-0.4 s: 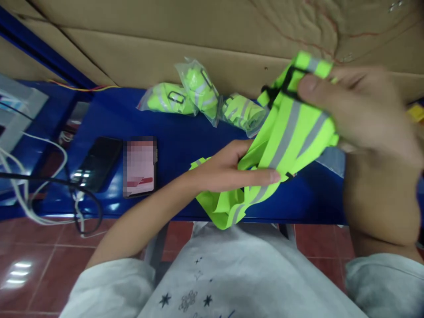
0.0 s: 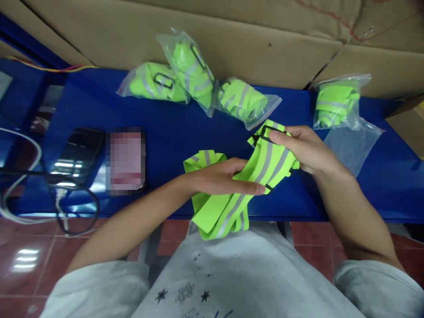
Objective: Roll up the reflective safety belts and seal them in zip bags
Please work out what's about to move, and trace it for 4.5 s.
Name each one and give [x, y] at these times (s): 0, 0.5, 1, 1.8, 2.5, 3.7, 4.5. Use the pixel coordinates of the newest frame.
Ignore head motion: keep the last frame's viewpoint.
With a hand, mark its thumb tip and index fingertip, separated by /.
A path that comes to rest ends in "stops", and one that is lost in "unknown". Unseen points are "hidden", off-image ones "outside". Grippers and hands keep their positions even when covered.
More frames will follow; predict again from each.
neon green reflective safety belt: [255, 175] [259, 178] [250, 175] [264, 169] [265, 161] [256, 179] [292, 150]
left hand: [267, 191]/[265, 189] [274, 191]/[277, 191] [273, 182]/[275, 185] [271, 198]/[278, 194] [268, 195]/[274, 185] [256, 202]/[276, 190] [262, 190]/[267, 171]
right hand: [267, 134]/[269, 146] [272, 132]/[269, 143] [262, 132]/[251, 142] [276, 137]/[262, 141] [277, 134]/[280, 133] [254, 167]/[248, 147] [313, 119]/[308, 122]

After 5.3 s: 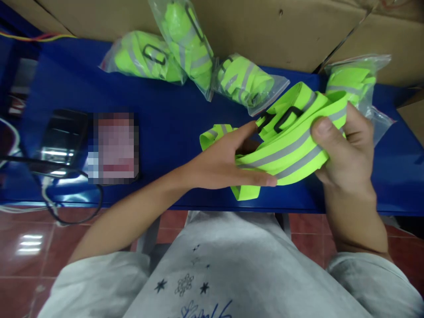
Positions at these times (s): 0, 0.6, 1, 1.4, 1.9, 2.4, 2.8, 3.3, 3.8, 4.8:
neon green reflective safety belt: [288, 143] [266, 153] [255, 146] [270, 146] [272, 136] [285, 141] [273, 139] [245, 170] [243, 160] [299, 126]
left hand: [278, 186]/[274, 150] [275, 174]/[269, 173] [271, 165]/[262, 167] [278, 192]/[280, 171] [280, 186]/[277, 170] [266, 172]/[254, 165] [264, 141]/[255, 114] [247, 134]/[235, 108] [237, 99]/[269, 119] [282, 181]/[267, 103]
right hand: [316, 122]/[307, 105] [274, 127]/[266, 126] [256, 163]/[251, 127] [264, 149]/[265, 116] [262, 152]/[280, 99] [295, 133]/[281, 138] [275, 141]/[271, 133] [253, 183]/[237, 186] [246, 189]/[229, 177] [299, 130]/[306, 110]

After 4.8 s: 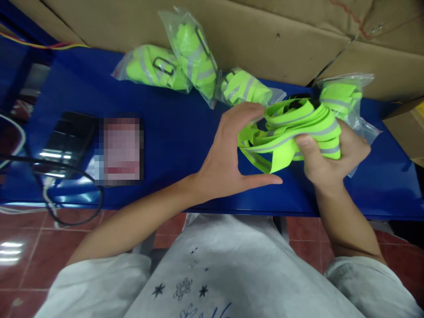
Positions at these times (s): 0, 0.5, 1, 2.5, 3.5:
neon green reflective safety belt: [295, 134] [292, 144] [275, 152] [277, 146] [251, 154]
left hand: [280, 183]/[268, 114] [283, 196]/[283, 166] [257, 167]/[246, 165] [266, 171]/[253, 161] [249, 119]/[264, 143]
right hand: [295, 138]/[301, 120] [283, 154]/[298, 124] [279, 151]/[273, 150] [285, 142]/[280, 134] [249, 181]/[240, 166]

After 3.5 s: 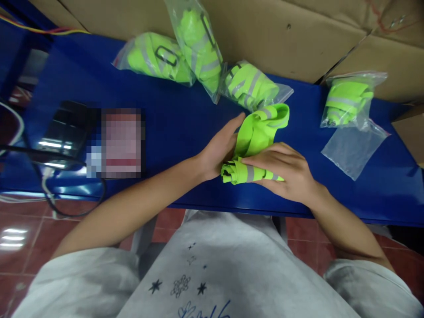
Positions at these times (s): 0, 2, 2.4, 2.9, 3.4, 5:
neon green reflective safety belt: [255, 152] [258, 144] [251, 136] [256, 141] [260, 141] [273, 154]
right hand: [251, 180]/[243, 164] [263, 170]/[264, 145] [265, 156]/[259, 142] [255, 154]/[264, 123] [258, 154]/[264, 127] unknown

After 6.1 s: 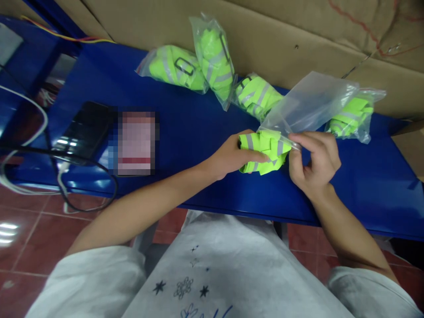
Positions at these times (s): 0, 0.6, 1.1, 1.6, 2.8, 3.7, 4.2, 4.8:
neon green reflective safety belt: [266, 150] [259, 131] [257, 127] hidden [276, 141] [279, 144] [289, 156] [284, 163]
clear plastic zip bag: [306, 108] [292, 94] [291, 119] [280, 125] [285, 121] [286, 128] [290, 151] [295, 163]
left hand: [273, 159]/[266, 145] [271, 135]/[249, 126] [268, 131]/[249, 121] unknown
right hand: [293, 151]/[291, 136] [284, 144]/[286, 146] [263, 154]/[264, 161] [267, 155]/[268, 150] [272, 154]/[287, 135] [265, 160]/[289, 139] [282, 175]/[304, 159] [296, 208]/[301, 158]

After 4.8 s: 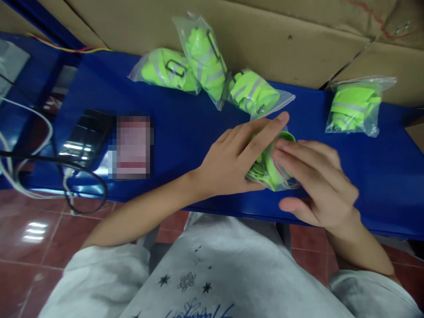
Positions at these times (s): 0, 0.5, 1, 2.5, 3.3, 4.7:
neon green reflective safety belt: [272, 163] [266, 177] [265, 173] [247, 165] [247, 156] [253, 163]
clear plastic zip bag: [273, 165] [266, 180] [267, 168] [247, 159] [248, 152] [255, 160]
left hand: [275, 181]/[289, 119] [279, 183]/[299, 160] [273, 180]/[276, 157] [263, 160]/[264, 155] [261, 159]/[258, 141] [266, 165]/[264, 155]
right hand: [284, 211]/[284, 159] [251, 226]/[255, 201] [274, 186]/[281, 170] [264, 184]/[263, 171] [279, 161]/[284, 151] [283, 167]/[289, 167]

